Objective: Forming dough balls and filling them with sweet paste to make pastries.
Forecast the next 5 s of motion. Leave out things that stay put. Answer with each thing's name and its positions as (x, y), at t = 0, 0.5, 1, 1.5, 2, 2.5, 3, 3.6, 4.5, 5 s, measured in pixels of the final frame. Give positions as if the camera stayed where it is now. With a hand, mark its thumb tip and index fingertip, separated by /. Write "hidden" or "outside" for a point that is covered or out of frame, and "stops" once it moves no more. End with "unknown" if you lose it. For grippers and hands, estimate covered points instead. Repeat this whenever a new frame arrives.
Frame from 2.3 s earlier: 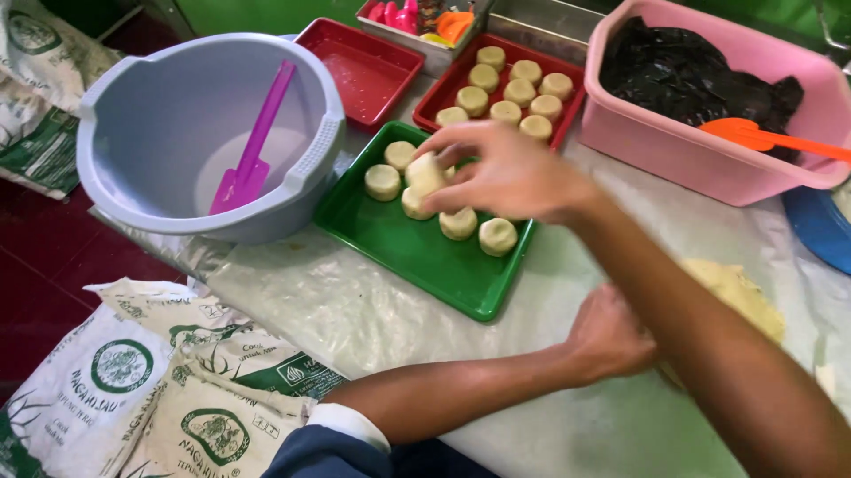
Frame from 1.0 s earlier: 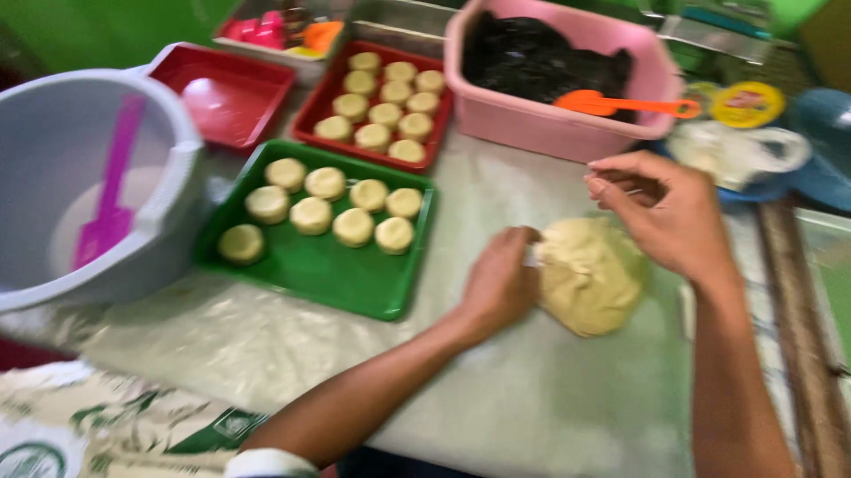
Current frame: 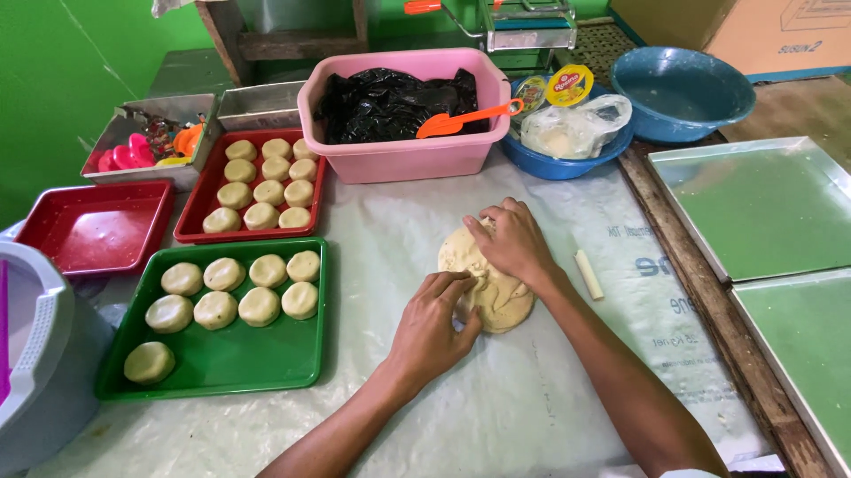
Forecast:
small piece of dough: hidden hidden hidden hidden (457, 255) (535, 217) (441, 236) (399, 272) (390, 279) (401, 276)
large lump of dough: (487, 279) (482, 277) (482, 279) (466, 290) (466, 297) (461, 286) (423, 291) stops
left hand: (474, 312)/(475, 285) (477, 314)/(471, 286) (468, 303)/(464, 288) (441, 270)/(430, 234) (474, 290)/(453, 250) (455, 274)/(433, 252) (406, 245)/(410, 221) (407, 247)/(423, 223) (374, 225)/(386, 277) (399, 237)/(411, 267)
right hand: (469, 221)/(482, 218) (457, 216)/(475, 218) (450, 224)/(469, 234) (453, 219)/(476, 253) (466, 202)/(477, 251) (549, 157)/(538, 215) (475, 221)/(447, 208) (394, 288)/(400, 255) (447, 256)/(453, 237) (450, 244)/(451, 238)

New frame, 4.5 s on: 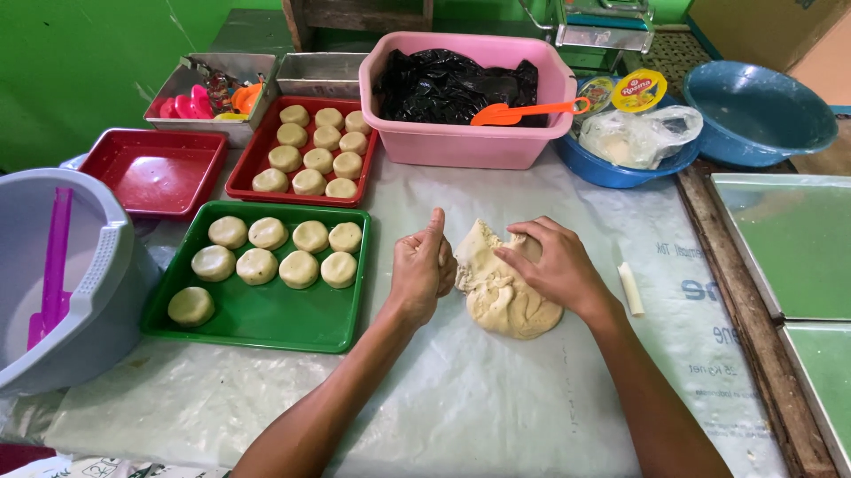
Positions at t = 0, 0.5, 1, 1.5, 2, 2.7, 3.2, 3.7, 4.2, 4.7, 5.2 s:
small piece of dough: (443, 266) (451, 264) (491, 265) (545, 267) (483, 269) (458, 270) (459, 270) (459, 269) (462, 270) (451, 270) (447, 266)
left hand: (435, 209)/(439, 263) (456, 225)/(462, 257) (440, 231)/(509, 230) (446, 242)/(490, 224) (458, 243)/(480, 222) (492, 248)/(495, 267) (488, 242)/(487, 281) (482, 242)/(484, 282) (482, 242)/(486, 282) (467, 241)/(470, 267) (466, 251)/(473, 244)
right hand: (501, 251)/(509, 233) (505, 240)/(505, 234) (449, 279)/(450, 250) (518, 228)/(522, 282) (505, 266)/(478, 251) (473, 281)/(473, 265) (483, 269)/(480, 263) (478, 275)/(474, 247) (477, 269)/(474, 265) (505, 237)/(502, 229) (502, 255)/(497, 237)

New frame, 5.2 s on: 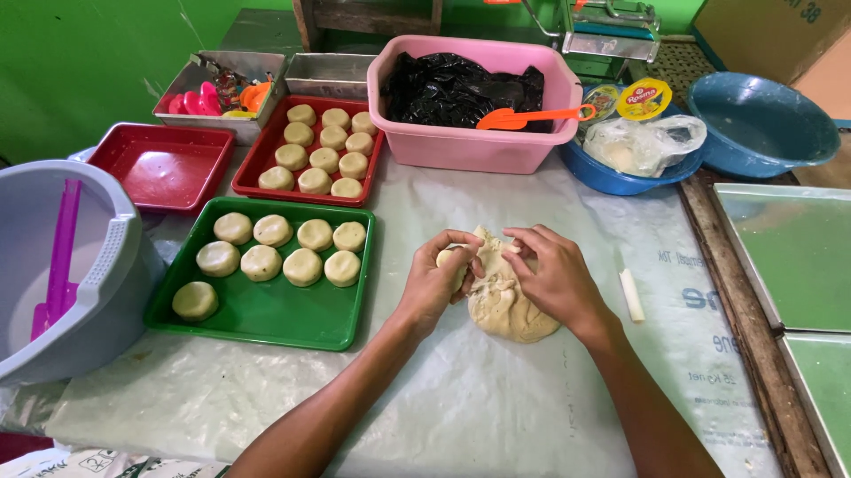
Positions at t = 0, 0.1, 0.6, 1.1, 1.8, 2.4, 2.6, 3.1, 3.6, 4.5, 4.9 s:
small piece of dough: (452, 266) (451, 266) (462, 280) (467, 280) (462, 275) (445, 268) (444, 268) (444, 271) (449, 271) (540, 252) (489, 261)
left hand: (471, 251)/(478, 244) (474, 247)/(477, 248) (468, 230)/(482, 276) (484, 254)/(482, 280) (460, 254)/(472, 271) (464, 267)/(467, 268) (465, 266)/(470, 269) (468, 250)/(465, 296) (465, 245)/(465, 283) (432, 220)/(489, 221) (394, 217)/(452, 206)
right hand: (507, 256)/(502, 239) (503, 252)/(502, 240) (489, 263)/(481, 244) (488, 270)/(487, 255) (491, 282)/(489, 271) (514, 258)/(515, 258) (511, 260)/(513, 261) (508, 255)/(509, 252) (506, 253)/(510, 247) (502, 229)/(499, 235) (394, 306)/(406, 226)

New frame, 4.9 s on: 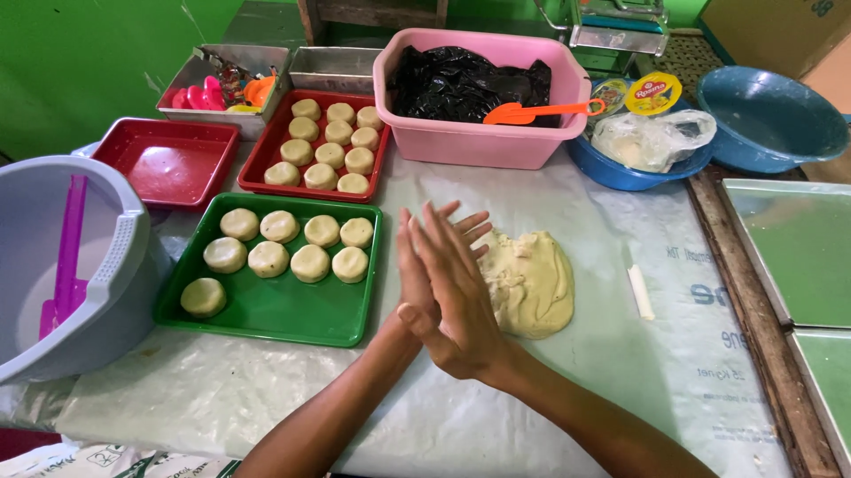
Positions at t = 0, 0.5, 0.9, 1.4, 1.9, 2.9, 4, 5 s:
small piece of dough: (496, 258) (436, 268) (505, 284) (485, 268) (449, 265) (495, 268) hidden (444, 268)
left hand: (399, 213)/(458, 201) (370, 217)/(405, 169) (499, 328)/(487, 208) (503, 268)/(442, 189) (436, 249)/(394, 162) (509, 274)/(462, 194) (475, 255)/(446, 182) (412, 228)/(392, 172)
right hand: (400, 304)/(412, 223) (434, 273)/(445, 209) (527, 234)/(505, 179) (540, 248)/(483, 188) (478, 263)/(447, 228) (518, 244)/(496, 200) (486, 240)/(472, 206) (472, 291)/(454, 240)

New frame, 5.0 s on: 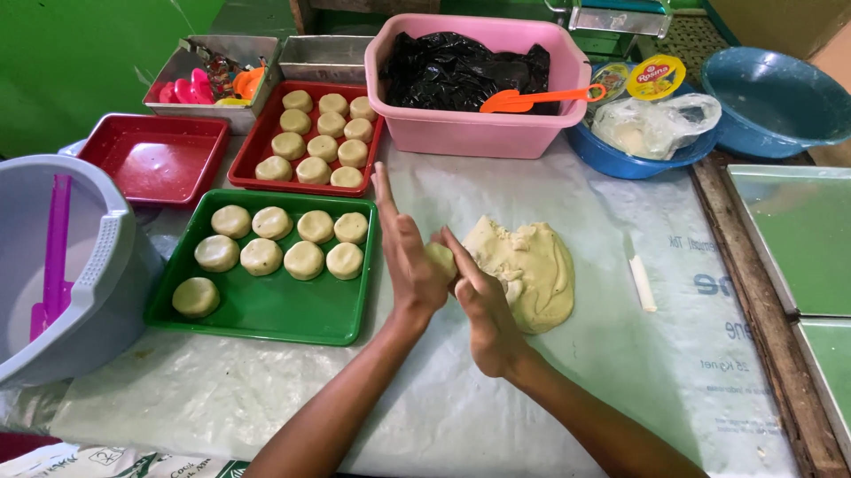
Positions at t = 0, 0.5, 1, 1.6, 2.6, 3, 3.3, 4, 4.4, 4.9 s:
small piece of dough: (440, 262) (497, 267) (485, 262) (434, 265) (468, 233) (480, 244) (484, 251) (484, 259) (492, 251) (484, 251)
left hand: (406, 221)/(385, 164) (500, 325)/(472, 195) (485, 298)/(452, 184) (408, 228)/(386, 158) (479, 230)/(454, 196) (492, 247)/(458, 199) (496, 257)/(462, 192) (495, 250)/(459, 192) (509, 264)/(469, 191) (492, 241)/(461, 196)
right hand: (469, 284)/(450, 233) (520, 229)/(482, 188) (502, 277)/(489, 189) (447, 289)/(436, 238) (452, 261)/(467, 208) (467, 258)/(465, 223) (460, 268)/(457, 214) (456, 274)/(452, 241) (459, 265)/(466, 234) (459, 274)/(456, 236)

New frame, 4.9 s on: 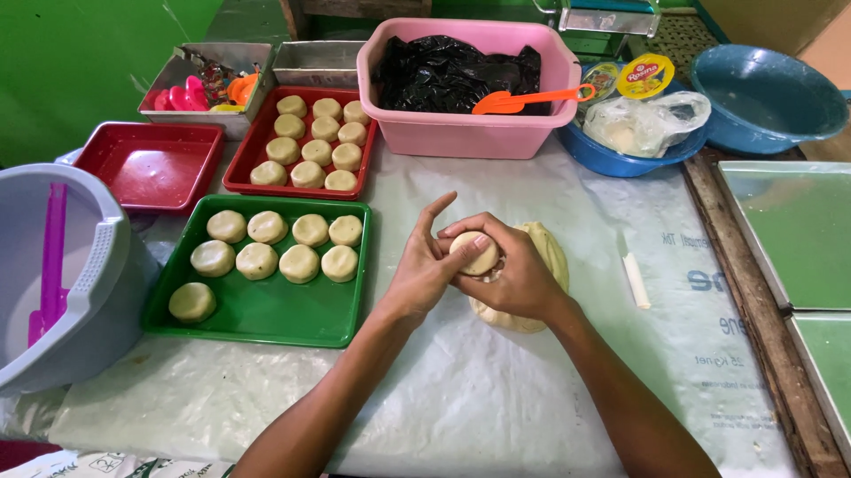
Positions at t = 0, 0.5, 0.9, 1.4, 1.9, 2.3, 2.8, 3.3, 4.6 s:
left hand: (482, 243)/(451, 199) (494, 257)/(459, 207) (478, 241)/(451, 200) (484, 251)/(455, 209) (490, 263)/(456, 201) (485, 259)/(454, 191) (483, 259)/(455, 196) (488, 263)/(456, 197) (493, 269)/(464, 199)
right hand: (449, 276)/(445, 239) (451, 265)/(450, 236) (454, 274)/(449, 235) (445, 271)/(448, 244) (454, 265)/(449, 229) (455, 271)/(450, 222) (450, 278)/(447, 230) (447, 273)/(448, 245) (448, 274)/(454, 251)

